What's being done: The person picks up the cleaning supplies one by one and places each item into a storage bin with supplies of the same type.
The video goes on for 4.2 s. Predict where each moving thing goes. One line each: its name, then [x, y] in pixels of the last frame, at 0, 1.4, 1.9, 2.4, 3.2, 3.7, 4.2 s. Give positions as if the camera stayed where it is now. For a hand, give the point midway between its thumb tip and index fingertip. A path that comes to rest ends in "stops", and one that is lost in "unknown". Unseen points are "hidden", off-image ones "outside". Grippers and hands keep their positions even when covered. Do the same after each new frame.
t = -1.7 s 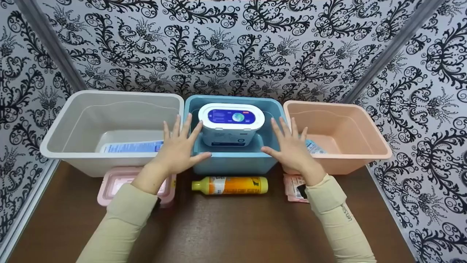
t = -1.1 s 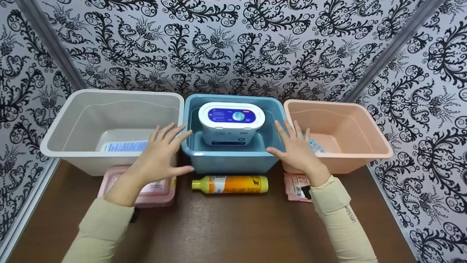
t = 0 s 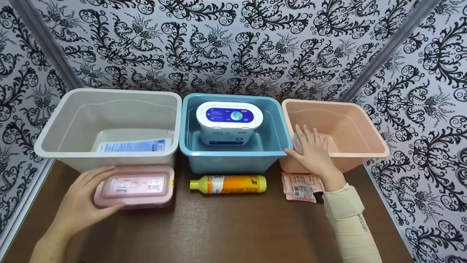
pink lidded plastic box: [135, 187] [138, 188] [139, 190] [147, 193] [150, 194] [152, 194] [157, 196]
left hand: [123, 189] [127, 197] [127, 195] [136, 197] [142, 197] [143, 196] [147, 196]

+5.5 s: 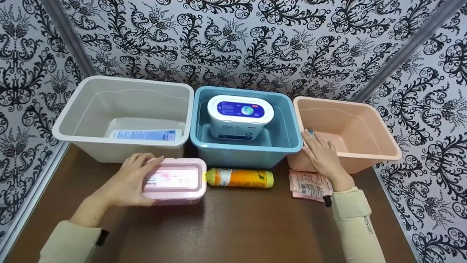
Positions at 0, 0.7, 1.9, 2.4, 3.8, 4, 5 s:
pink lidded plastic box: [172, 181] [181, 177] [198, 164] [205, 158] [231, 132] [235, 129] [242, 122]
left hand: [163, 181] [173, 177] [188, 162] [193, 156] [218, 129] [222, 126] [230, 117]

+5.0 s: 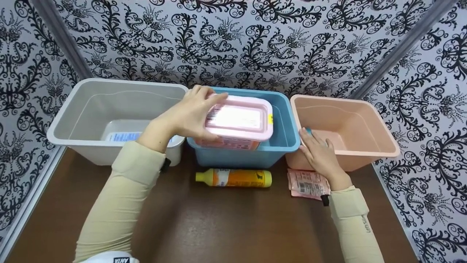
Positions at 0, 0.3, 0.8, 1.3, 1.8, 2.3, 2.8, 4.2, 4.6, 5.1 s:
pink lidded plastic box: [238, 122] [241, 119] [247, 119] [248, 120] [250, 122] [249, 125] [249, 128] [245, 136] stops
left hand: [226, 118] [229, 117] [239, 116] [242, 117] [243, 120] [243, 124] [244, 128] [246, 132] [243, 129] [231, 122]

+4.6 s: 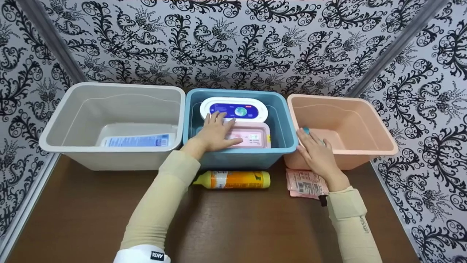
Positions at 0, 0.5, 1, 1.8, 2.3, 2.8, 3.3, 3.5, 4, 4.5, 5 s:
left hand: [240, 131] [227, 124] [200, 126] [180, 143] stops

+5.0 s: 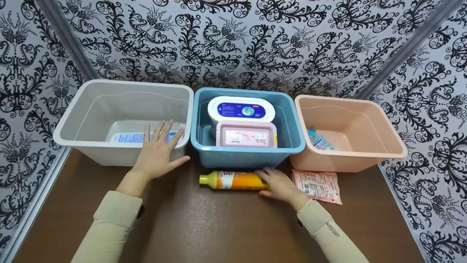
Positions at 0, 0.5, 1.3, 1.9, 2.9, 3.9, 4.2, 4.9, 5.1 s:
yellow and orange bottle: [238, 180] [238, 180] [239, 183] [242, 183] [242, 187] [241, 181] [237, 166] [200, 127] [190, 126]
right hand: [258, 184] [258, 184] [260, 187] [262, 187] [263, 190] [271, 183] [270, 169] [229, 129] [217, 126]

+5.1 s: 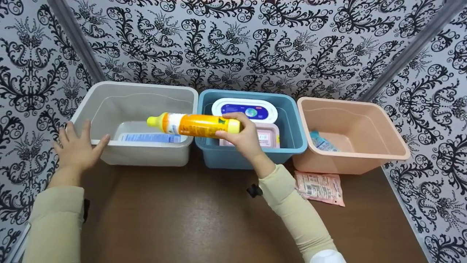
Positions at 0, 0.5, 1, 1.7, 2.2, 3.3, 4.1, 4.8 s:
yellow and orange bottle: [194, 125] [180, 130] [173, 132] [168, 133] [164, 133] [151, 133] [149, 131] [151, 126]
right hand: [220, 126] [199, 125] [190, 126] [181, 128] [180, 128] [168, 131] [167, 134] [168, 136]

